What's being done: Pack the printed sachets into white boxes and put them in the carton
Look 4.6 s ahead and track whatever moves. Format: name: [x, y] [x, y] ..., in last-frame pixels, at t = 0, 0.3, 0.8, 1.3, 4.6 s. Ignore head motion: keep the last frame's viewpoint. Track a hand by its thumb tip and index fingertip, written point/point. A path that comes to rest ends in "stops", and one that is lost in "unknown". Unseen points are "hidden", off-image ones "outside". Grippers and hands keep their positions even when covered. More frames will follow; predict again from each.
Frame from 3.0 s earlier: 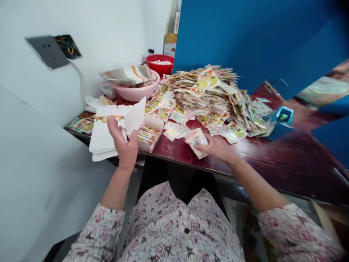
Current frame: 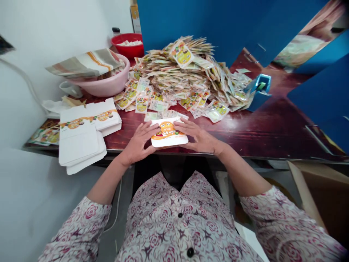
white printed box filled with sachets: [168, 133] [168, 131] [168, 130] [169, 129] [173, 117]
left hand: [158, 144]/[162, 129] [157, 142]/[167, 135] [166, 141]/[169, 133] [161, 142]/[166, 132] [176, 127]/[178, 127]
right hand: [180, 142]/[171, 128] [181, 138]/[172, 132] [176, 140]/[169, 130] [181, 137]/[178, 129] [245, 97]/[241, 103]

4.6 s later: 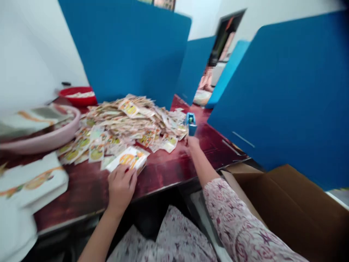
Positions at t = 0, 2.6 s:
white printed box filled with sachets: [130, 161] [251, 195]
left hand: [134, 170]/[136, 169] [227, 191]/[239, 185]
right hand: [183, 131]/[182, 135] [246, 190]/[250, 191]

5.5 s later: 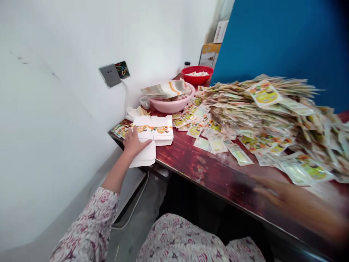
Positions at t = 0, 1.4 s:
white folding box with orange print: [149, 135] [208, 162]
left hand: [150, 140]/[134, 125] [190, 151]/[193, 134]
right hand: [241, 181]/[237, 177] [250, 151]/[242, 147]

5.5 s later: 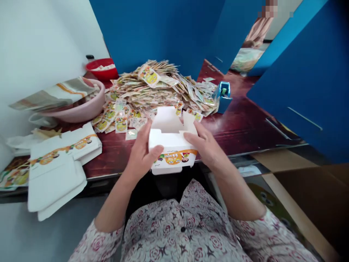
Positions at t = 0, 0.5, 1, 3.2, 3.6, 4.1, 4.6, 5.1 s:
white folding box with orange print: [172, 143] [173, 149] [172, 150] [143, 145] [102, 151] [104, 147] [103, 146] [100, 146]
small stack of printed sachets: hidden hidden hidden hidden hidden hidden [151, 139] [168, 149]
left hand: [161, 146]/[152, 121] [168, 165]/[167, 149] [168, 162]/[168, 151] [116, 162]/[115, 144] [83, 154]/[82, 148] [85, 150]/[85, 145] [87, 148]/[71, 141] [164, 153]/[166, 152]
right hand: [184, 133]/[179, 117] [183, 144]/[181, 127] [174, 145]/[171, 129] [145, 166]/[135, 168] [116, 157]/[109, 159] [126, 135]/[125, 124] [143, 139]/[140, 133] [166, 140]/[162, 132]

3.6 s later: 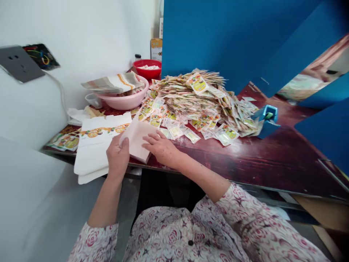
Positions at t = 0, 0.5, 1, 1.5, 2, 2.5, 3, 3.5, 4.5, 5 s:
small stack of printed sachets: hidden hidden [181, 142] [197, 157] [198, 158] [197, 158] [197, 158] [192, 162] [195, 163] [196, 164]
pale printed sachet: hidden hidden hidden [189, 142] [201, 139] [197, 145] [203, 148] stops
yellow printed sachet: [226, 134] [226, 134] [226, 134] [226, 134] [226, 134] [226, 134] [226, 134] [226, 134] [224, 132] [206, 144]
left hand: [128, 138]/[126, 132] [128, 135]/[127, 130] [131, 134]/[119, 123] [194, 160]/[195, 160] [194, 158]/[192, 144] [186, 161]/[185, 161] [187, 163]/[186, 163] [185, 166]/[189, 164] [187, 163]/[191, 154] [189, 163]/[193, 164]
right hand: [151, 150]/[143, 149] [158, 132]/[158, 121] [174, 140]/[171, 134] [196, 147]/[193, 139] [204, 143]/[206, 142] [203, 150]/[202, 147] [212, 154]/[213, 146] [201, 157]/[197, 151] [222, 137]/[223, 131] [207, 146]/[202, 143]

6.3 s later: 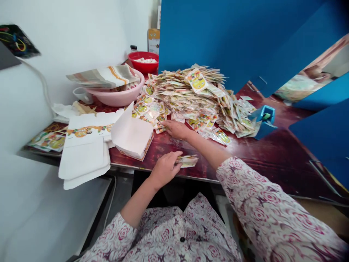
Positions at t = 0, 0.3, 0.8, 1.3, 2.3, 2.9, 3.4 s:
yellow printed sachet: [161, 128] [180, 140] [187, 142] [177, 142] stops
left hand: [179, 163]/[183, 155] [179, 164]/[184, 160] [181, 165]/[183, 165] [181, 166]/[185, 160] [181, 166]/[185, 155] [180, 166]/[185, 156] [181, 165]/[183, 160]
right hand: [167, 129]/[160, 124] [191, 141]/[185, 136] [185, 154]/[185, 160] [177, 139]/[171, 133] [177, 130]/[176, 128] [173, 134]/[166, 132] [179, 138]/[178, 134]

